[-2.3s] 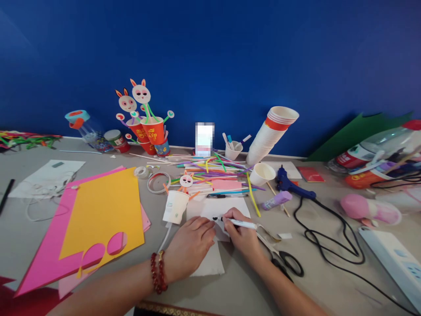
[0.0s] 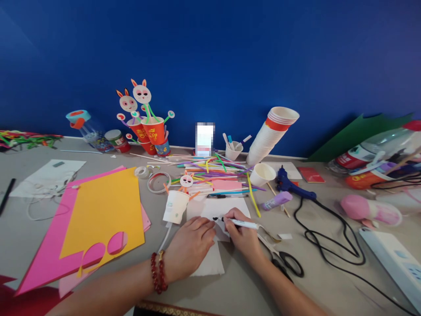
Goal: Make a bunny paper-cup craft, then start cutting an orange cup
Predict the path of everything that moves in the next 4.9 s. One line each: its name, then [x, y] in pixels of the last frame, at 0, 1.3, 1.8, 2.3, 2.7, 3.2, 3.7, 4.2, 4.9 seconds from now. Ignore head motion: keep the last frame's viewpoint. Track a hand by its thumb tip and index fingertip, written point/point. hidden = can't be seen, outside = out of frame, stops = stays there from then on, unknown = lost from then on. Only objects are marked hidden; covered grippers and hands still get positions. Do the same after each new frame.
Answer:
white marker with black tip: [242, 223] [237, 224] [236, 224] [237, 224] [251, 222] [260, 235] [237, 248] [229, 287] [277, 289]
small black-colored paper cutout: [223, 219] [223, 219] [223, 219] [223, 219] [226, 212] [210, 237] [211, 243] [200, 264] [209, 233]
right hand: [226, 218]/[226, 225] [223, 220]/[221, 224] [222, 219]/[221, 224] [223, 219]/[222, 225] [234, 214]/[234, 216] [238, 229]/[237, 235] [220, 246]/[220, 252] [211, 281]/[206, 284] [254, 268]/[245, 266]

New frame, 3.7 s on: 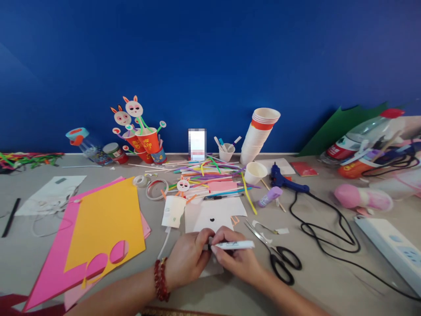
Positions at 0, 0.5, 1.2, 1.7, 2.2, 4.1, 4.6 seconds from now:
white marker with black tip: [232, 246] [225, 284] [270, 282] [279, 227] [288, 236] stops
thin roll of double-sided tape: [157, 190] [157, 190] [157, 190] [157, 190] [157, 190] [151, 179] [194, 218]
small black-colored paper cutout: [209, 244] [198, 265] [207, 236] stops
left hand: [205, 253]/[215, 242] [194, 245]/[211, 248] [194, 247]/[206, 243] [166, 212]/[160, 207] [169, 208]/[158, 190] [152, 195]/[155, 190] [202, 237]/[206, 234]
right hand: [215, 246]/[216, 251] [208, 279]/[204, 284] [248, 264]/[241, 263] [293, 234]/[268, 221] [258, 271]/[245, 265] unknown

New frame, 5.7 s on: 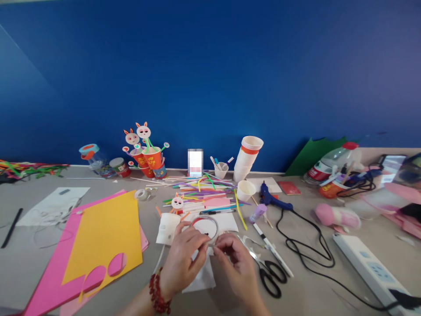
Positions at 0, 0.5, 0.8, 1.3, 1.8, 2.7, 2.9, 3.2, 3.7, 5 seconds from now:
thin roll of double-sided tape: [204, 232] [203, 229] [202, 231] [198, 223] [199, 227] [146, 221] [142, 218] stops
left hand: [204, 245]/[213, 244] [203, 244]/[212, 244] [203, 244]/[212, 246] [198, 236]/[205, 237] [198, 237]/[205, 238] [154, 221]/[156, 213] [194, 250]/[199, 242] [200, 251]/[203, 243] [200, 253]/[203, 249] [198, 256]/[204, 254]
right hand: [216, 248]/[218, 253] [214, 245]/[213, 250] [215, 246]/[214, 253] [210, 237]/[211, 244] [211, 236]/[211, 243] [215, 244]/[216, 250] [216, 244]/[217, 250] [218, 243]/[217, 250] [219, 243]/[218, 250] [213, 255]/[209, 235]

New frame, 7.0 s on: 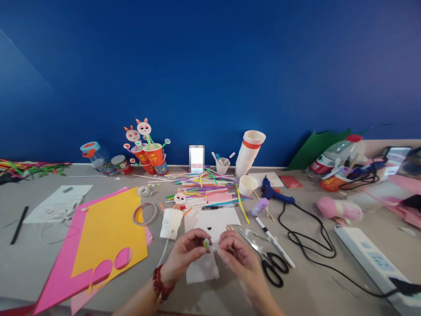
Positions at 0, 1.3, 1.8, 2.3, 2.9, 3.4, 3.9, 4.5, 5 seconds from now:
left hand: [207, 249]/[209, 238] [208, 254]/[211, 242] [208, 255]/[211, 240] [206, 251]/[203, 246] [206, 250]/[206, 243] [205, 250]/[207, 245] [200, 244]/[201, 245] [199, 245]/[202, 247] [200, 245]/[203, 249]
right hand: [220, 247]/[222, 255] [214, 247]/[215, 253] [217, 249]/[212, 252] [217, 250]/[211, 250] stops

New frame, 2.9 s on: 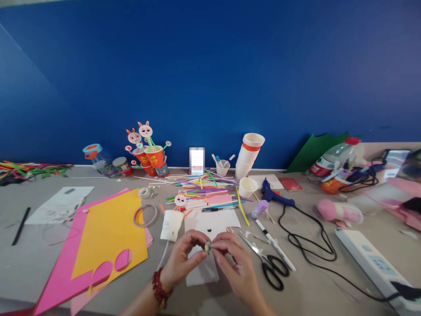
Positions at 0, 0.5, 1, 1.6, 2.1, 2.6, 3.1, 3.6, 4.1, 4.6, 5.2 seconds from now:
left hand: [205, 251]/[206, 244] [205, 252]/[207, 246] [200, 246]/[201, 247] [199, 246]/[202, 249] [200, 247]/[203, 251] [203, 246]/[201, 250] [207, 249]/[203, 252] [205, 245]/[202, 246] [206, 247]/[204, 251] [201, 248]/[202, 252] [204, 242]/[209, 236]
right hand: [217, 250]/[210, 249] [217, 250]/[209, 249] [216, 251]/[208, 250] [218, 255]/[209, 252] [220, 254]/[210, 250] [218, 251]/[215, 244] [216, 250]/[213, 251] [219, 254]/[213, 258] [215, 262]/[205, 260] [219, 235]/[214, 234] [218, 237]/[212, 234]

